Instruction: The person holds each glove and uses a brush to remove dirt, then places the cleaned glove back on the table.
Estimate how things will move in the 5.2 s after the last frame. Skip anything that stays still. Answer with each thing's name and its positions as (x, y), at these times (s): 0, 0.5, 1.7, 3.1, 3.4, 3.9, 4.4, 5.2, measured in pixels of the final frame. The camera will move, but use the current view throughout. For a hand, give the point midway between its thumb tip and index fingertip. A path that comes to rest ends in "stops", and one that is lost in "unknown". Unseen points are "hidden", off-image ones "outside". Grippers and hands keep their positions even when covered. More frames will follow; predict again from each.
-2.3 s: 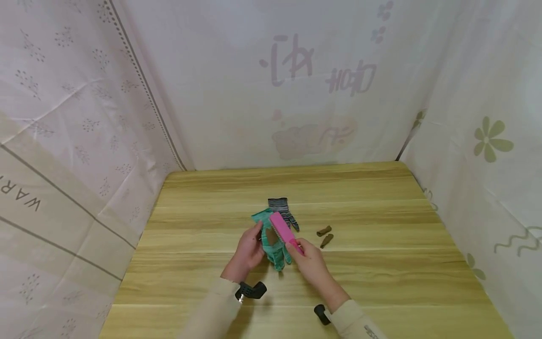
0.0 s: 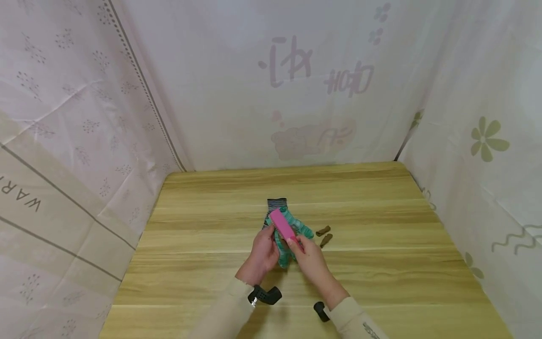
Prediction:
green glove: (285, 238) (284, 237) (285, 240) (274, 228) (275, 230) (284, 238) (278, 233) (277, 232)
pink brush: (284, 228) (283, 231) (284, 225) (288, 238) (288, 233) (282, 226) (281, 232) (287, 229)
left hand: (286, 221) (283, 222) (288, 224) (272, 219) (271, 216) (285, 221) (280, 222) (277, 219)
right hand: (298, 241) (299, 244) (298, 239) (304, 251) (303, 245) (295, 239) (297, 246) (301, 242)

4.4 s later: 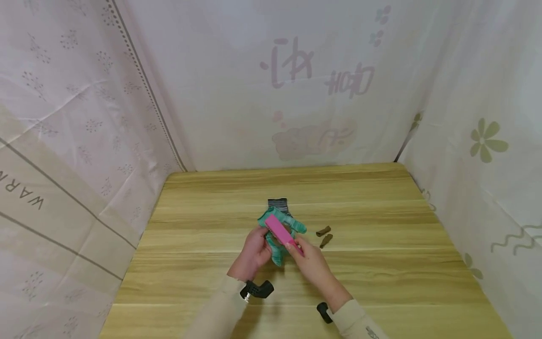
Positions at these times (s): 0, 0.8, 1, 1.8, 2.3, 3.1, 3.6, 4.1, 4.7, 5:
right hand: (297, 245) (302, 242) (299, 239) (301, 247) (299, 238) (303, 244) (296, 243) (302, 246) (308, 247) (301, 242)

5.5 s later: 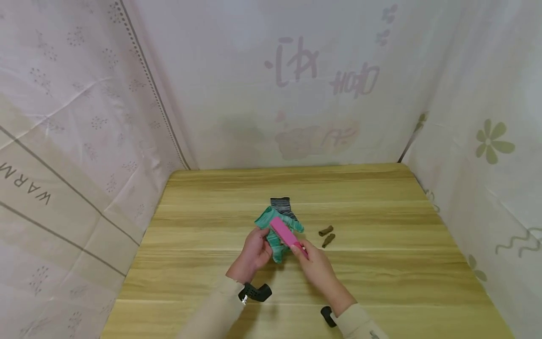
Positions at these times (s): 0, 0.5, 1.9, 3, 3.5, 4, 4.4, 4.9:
pink brush: (286, 234) (292, 234) (290, 239) (294, 232) (296, 234) (299, 232) (286, 233) (293, 234)
right hand: (302, 247) (308, 248) (306, 250) (310, 246) (311, 246) (314, 244) (303, 245) (309, 244)

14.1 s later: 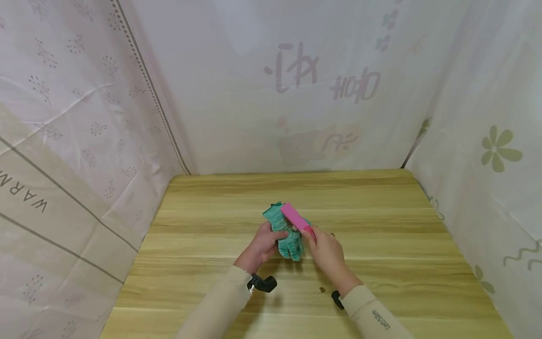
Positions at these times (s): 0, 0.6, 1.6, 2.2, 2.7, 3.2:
right hand: (313, 233) (312, 230) (313, 230) (312, 230) (307, 222) (307, 231)

